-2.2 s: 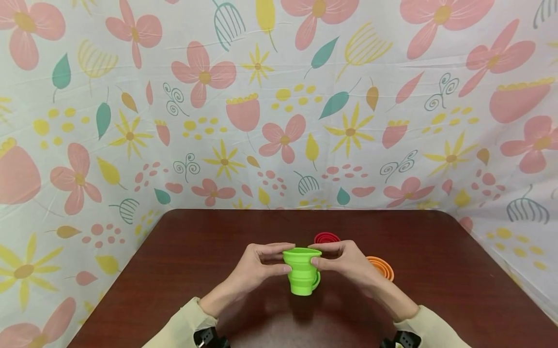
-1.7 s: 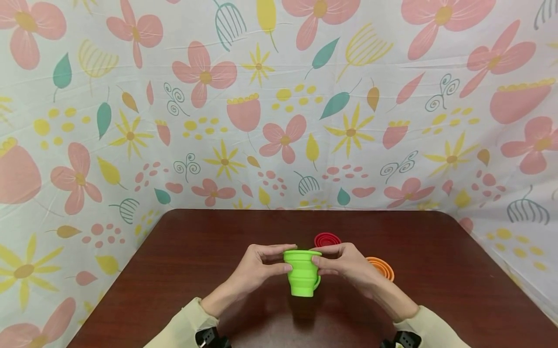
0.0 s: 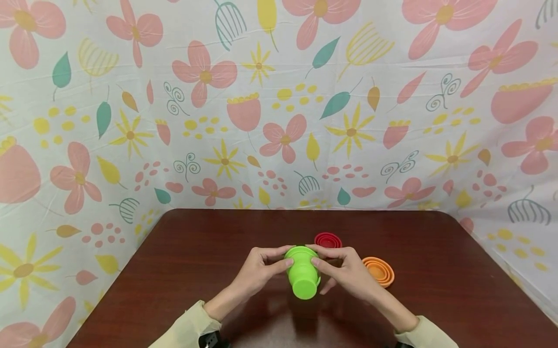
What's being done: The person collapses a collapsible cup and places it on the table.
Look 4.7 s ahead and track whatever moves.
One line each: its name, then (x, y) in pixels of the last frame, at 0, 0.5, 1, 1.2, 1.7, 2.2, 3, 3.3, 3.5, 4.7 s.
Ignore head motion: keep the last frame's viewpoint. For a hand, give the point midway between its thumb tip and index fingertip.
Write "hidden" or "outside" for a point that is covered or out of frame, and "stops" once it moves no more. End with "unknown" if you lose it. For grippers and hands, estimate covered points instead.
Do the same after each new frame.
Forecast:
green collapsible cup: (303, 272) (304, 273) (302, 274) (302, 275) (302, 272) (301, 266) (302, 260) stops

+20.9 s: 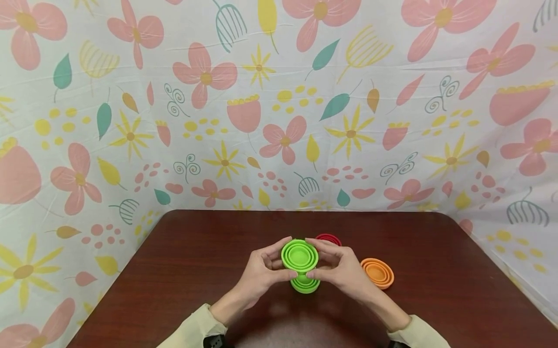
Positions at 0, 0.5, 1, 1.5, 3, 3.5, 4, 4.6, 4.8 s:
green collapsible cup: (299, 256) (299, 256) (295, 254) (286, 247) (273, 241) (272, 242) stops
left hand: (304, 254) (304, 255) (300, 252) (291, 245) (270, 244) stops
right hand: (314, 256) (312, 255) (306, 253) (296, 248) (283, 239) (281, 240) (281, 243) stops

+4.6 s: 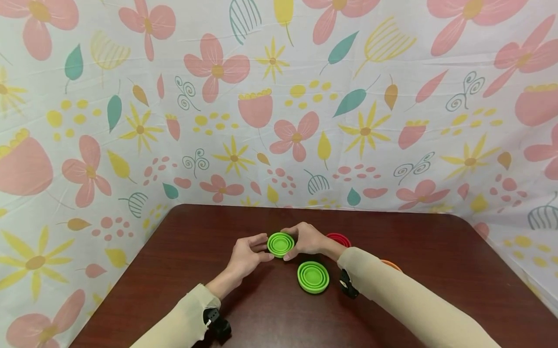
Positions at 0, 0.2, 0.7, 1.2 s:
right hand: (290, 245) (290, 245) (293, 244) (306, 237)

